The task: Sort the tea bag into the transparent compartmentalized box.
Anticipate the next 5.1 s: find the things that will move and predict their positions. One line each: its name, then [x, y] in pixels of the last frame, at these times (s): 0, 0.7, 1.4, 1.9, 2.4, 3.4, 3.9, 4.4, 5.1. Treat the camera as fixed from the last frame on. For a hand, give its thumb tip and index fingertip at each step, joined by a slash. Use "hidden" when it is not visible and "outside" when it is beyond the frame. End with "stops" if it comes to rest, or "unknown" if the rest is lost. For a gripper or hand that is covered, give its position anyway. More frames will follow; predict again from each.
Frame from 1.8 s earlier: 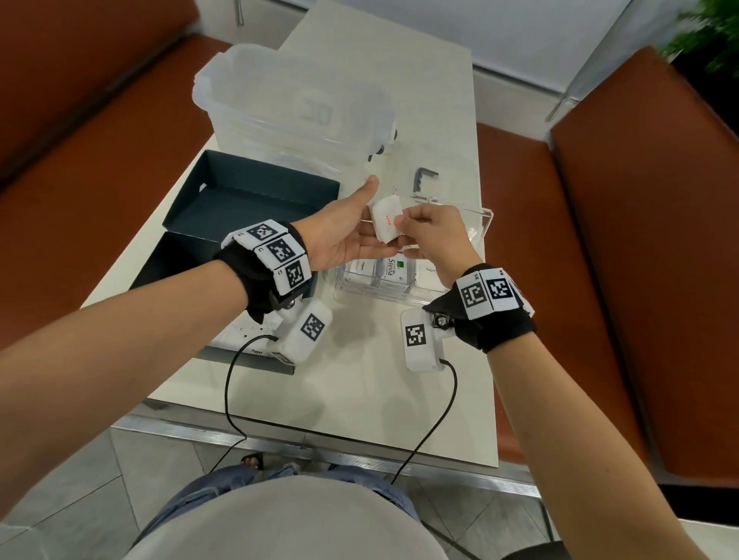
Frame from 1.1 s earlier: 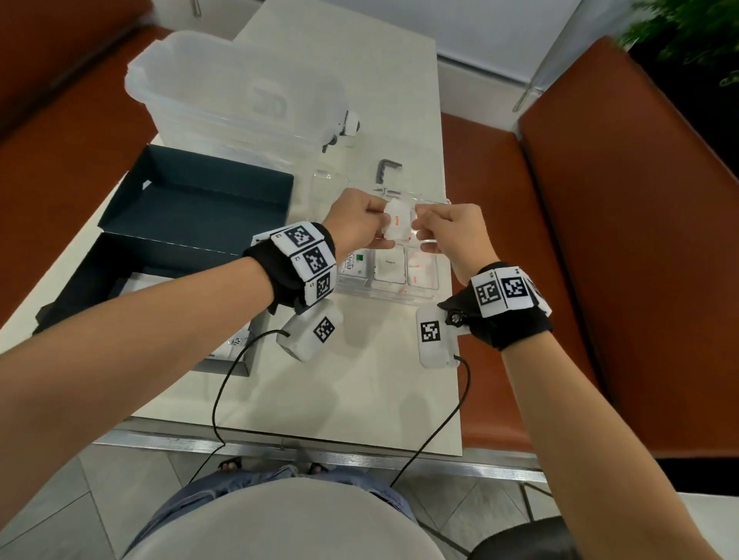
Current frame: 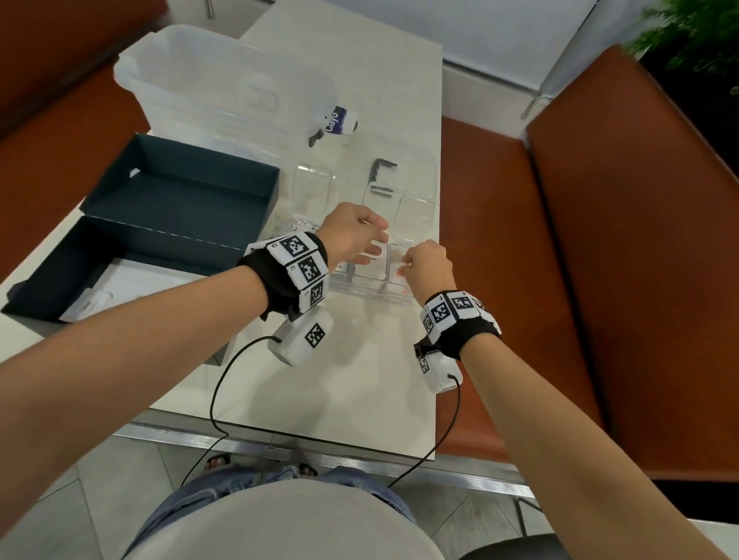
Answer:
bunch of white sachets: hidden hidden hidden [185, 326] [184, 327] [202, 180] [283, 178] [264, 189] [250, 196]
white sachet with black print: hidden hidden hidden hidden hidden hidden hidden [318, 208] [304, 248]
left hand: [379, 231]/[385, 227] [357, 219]/[364, 215] [107, 230]/[106, 209] [51, 255]/[82, 217] [56, 256]/[84, 217] [201, 156]/[242, 173] [310, 185]/[314, 184] [284, 184]/[289, 193] [251, 177]/[273, 188]
right hand: [402, 265]/[404, 261] [402, 250]/[400, 252] [188, 325]/[165, 292] [191, 348]/[186, 317] [183, 342]/[180, 322] [181, 201]/[192, 192] [294, 191]/[311, 176] [331, 205]/[333, 198] [311, 239]/[311, 233]

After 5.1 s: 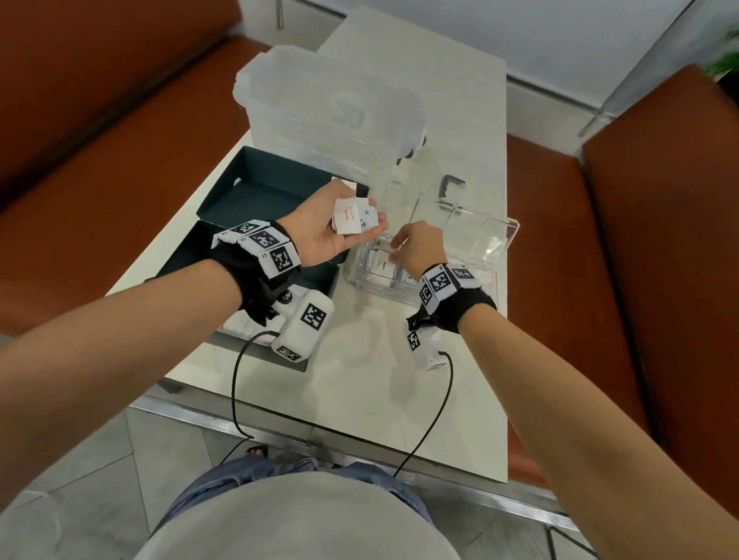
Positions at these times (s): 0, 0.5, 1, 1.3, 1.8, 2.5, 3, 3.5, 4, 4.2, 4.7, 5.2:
bunch of white sachets: [352, 212] [370, 205] [383, 213] [401, 207] [414, 211] [421, 214] [411, 202] [377, 203] [392, 213] [395, 208] [372, 211] [358, 198]
white sachet with red print: hidden hidden [400, 226] [436, 230] [481, 291] [481, 291] [481, 291] hidden hidden hidden hidden hidden
green and white Stevia sachet: hidden hidden hidden [405, 235] [424, 239] [433, 240] [429, 232] [426, 258] [434, 234] [422, 222] [401, 228] [387, 213]
white sachet with black print: hidden hidden hidden hidden hidden hidden hidden hidden [419, 264] [419, 264] [419, 261] [415, 247]
left hand: [356, 195]/[374, 207] [392, 215]/[395, 210] [393, 225]/[399, 220] [420, 224]/[420, 218] [433, 231]/[431, 220] [433, 224]/[437, 232] [427, 224]/[433, 212] [388, 202]/[396, 200] [400, 224]/[406, 219] [402, 226]/[407, 220] [381, 228]/[382, 220] [369, 214]/[365, 205]
right hand: [393, 254]/[392, 247] [373, 227]/[387, 202] [401, 232]/[405, 214] [445, 222]/[447, 215] [494, 276]/[491, 276] [484, 262]/[480, 264] [443, 233]/[451, 231] [441, 242]/[436, 240] [451, 225]/[444, 220] [435, 213]/[431, 210] [420, 270]/[411, 249] [406, 254]/[412, 242]

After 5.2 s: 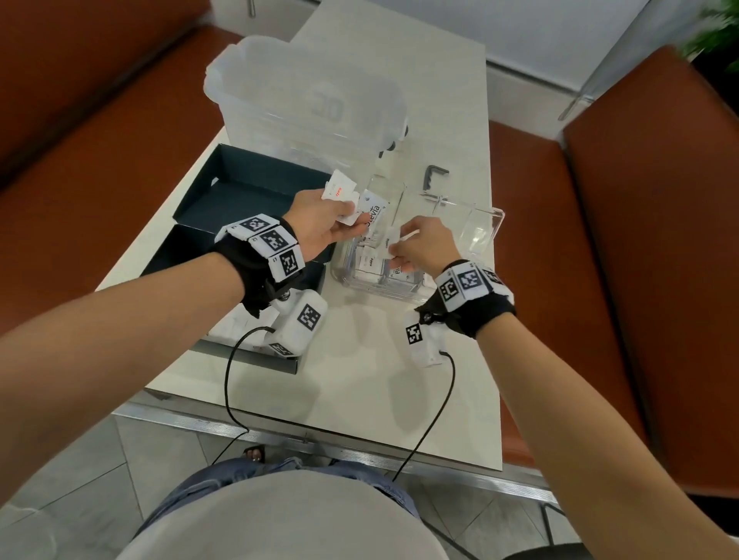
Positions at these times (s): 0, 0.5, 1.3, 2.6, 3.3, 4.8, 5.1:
bunch of white sachets: [342, 194] [337, 197] [370, 204] [407, 221] [432, 231] hidden hidden
green and white Stevia sachet: [372, 209] [367, 212] [407, 220] [408, 270] stops
left hand: [353, 211]/[349, 201] [349, 213]/[344, 203] [379, 217]/[380, 211] [417, 221]/[419, 217] [433, 214]/[444, 229] [429, 235]/[421, 209] [438, 226]/[431, 213]
right hand: [393, 249]/[399, 236] [376, 256]/[387, 238] [418, 207]/[413, 201] [426, 207]/[430, 202] [452, 227]/[452, 227] [479, 259]/[473, 261] [440, 220]/[442, 215]

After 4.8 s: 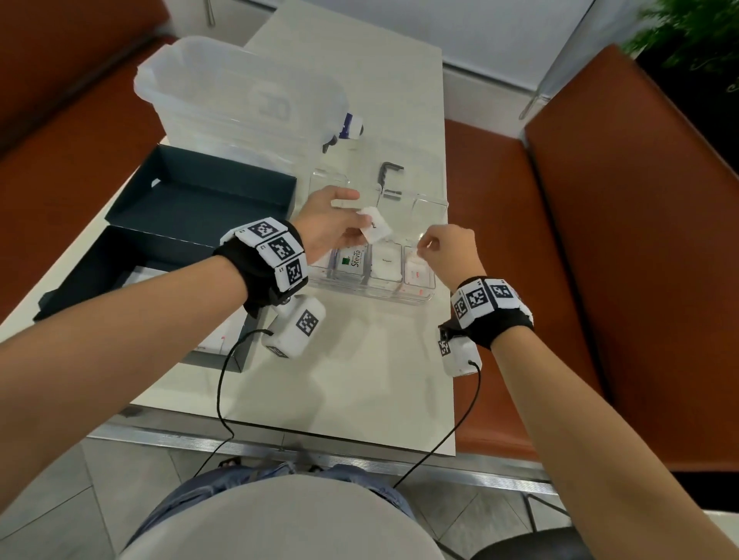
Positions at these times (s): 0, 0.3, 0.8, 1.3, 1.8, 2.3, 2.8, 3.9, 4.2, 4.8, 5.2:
white sachet with black print: [374, 225] [368, 226] [324, 246] [310, 253] [307, 258] [307, 258] hidden hidden hidden hidden hidden
left hand: [368, 224]/[361, 200] [375, 215]/[368, 203] [294, 205]/[300, 203] [282, 210]/[289, 203] [277, 217]/[284, 210] [265, 203]/[275, 196] [160, 226]/[160, 212] [106, 268]/[95, 265] [106, 267]/[98, 263] [100, 265]/[94, 261] [100, 265]/[94, 262]
right hand: [425, 248]/[420, 250] [376, 208]/[380, 204] [333, 232]/[334, 228] [317, 248]/[319, 237] [318, 245]/[316, 245] [316, 247]/[311, 251] [196, 276]/[191, 269] [206, 346]/[135, 295] [195, 341]/[114, 311] [118, 327]/[185, 349] [99, 315]/[110, 324]

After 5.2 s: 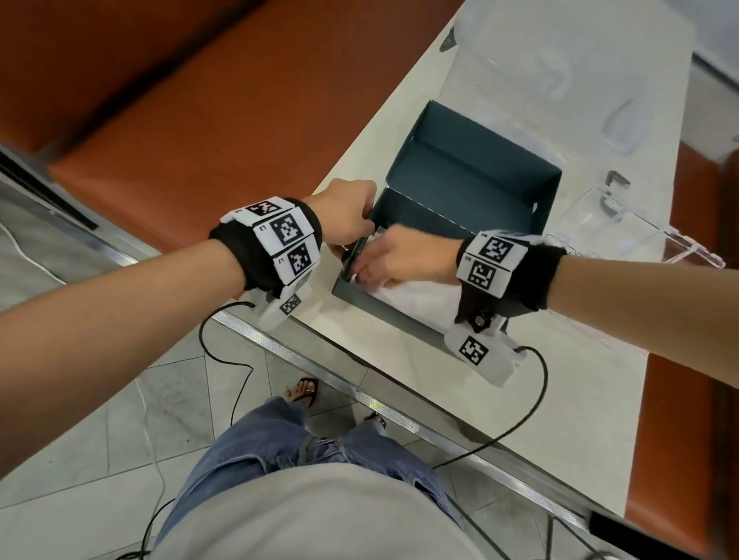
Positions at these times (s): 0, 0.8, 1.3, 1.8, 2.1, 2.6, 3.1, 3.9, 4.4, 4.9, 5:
small bunch of white sachets: hidden [363, 269] [358, 270] [361, 270] [399, 250] [392, 193] hidden hidden hidden [559, 233] [579, 237]
stack of white sachets: hidden hidden hidden hidden hidden hidden hidden [380, 280] [437, 223] [645, 217] [676, 229]
left hand: [369, 221]/[364, 216] [371, 224]/[364, 216] [370, 222]/[364, 216] [371, 221]/[366, 215] [393, 205]/[371, 197] [414, 178]/[426, 185] [364, 230]/[354, 217] [356, 224]/[354, 218] [410, 190]/[386, 182] [583, 247]/[581, 231] [597, 249]/[604, 241]
right hand: [368, 275]/[364, 281] [361, 287]/[365, 263] [358, 289]/[354, 272] [368, 288]/[364, 266] [389, 267]/[399, 259] [401, 215]/[411, 186] [389, 296]/[348, 264] [387, 293]/[378, 274] [416, 245]/[412, 228] [629, 201]/[609, 188] [664, 213]/[643, 196]

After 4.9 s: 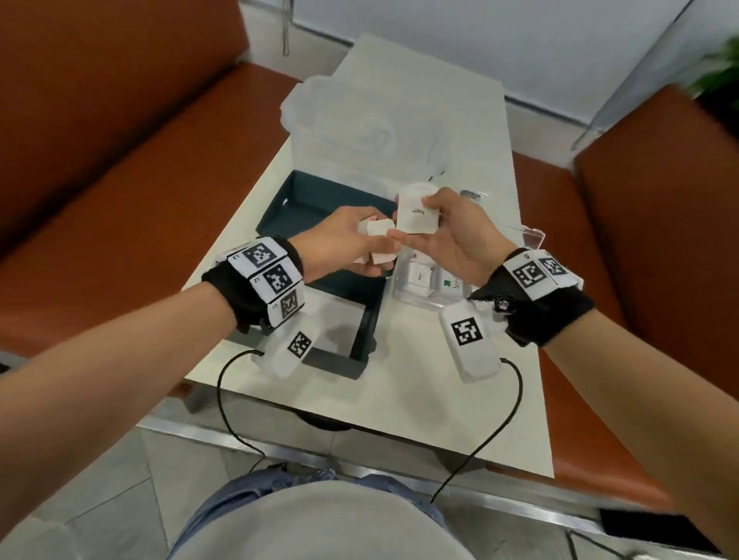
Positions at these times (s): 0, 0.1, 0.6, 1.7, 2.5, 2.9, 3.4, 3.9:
small bunch of white sachets: [379, 239] [396, 238] [432, 222] [457, 219] [462, 248] [432, 230] [452, 249] [461, 244]
stack of white sachets: [417, 209] [441, 212] [476, 231] [489, 282] stops
white sachet with red print: hidden hidden hidden hidden hidden [497, 235] [516, 295] [517, 296]
left hand: [397, 244]/[396, 234] [410, 243]/[417, 237] [459, 234]/[451, 241] [477, 234]/[465, 237] [485, 217]/[495, 247] [461, 227]/[461, 231] [474, 246]/[477, 250] [481, 195]/[484, 239]
right hand: [414, 203]/[400, 198] [442, 205]/[425, 197] [466, 235]/[464, 230] [489, 284]/[500, 282] [475, 239]/[477, 230] [509, 229]/[505, 224] [522, 287]/[518, 286] [515, 307]/[509, 304]

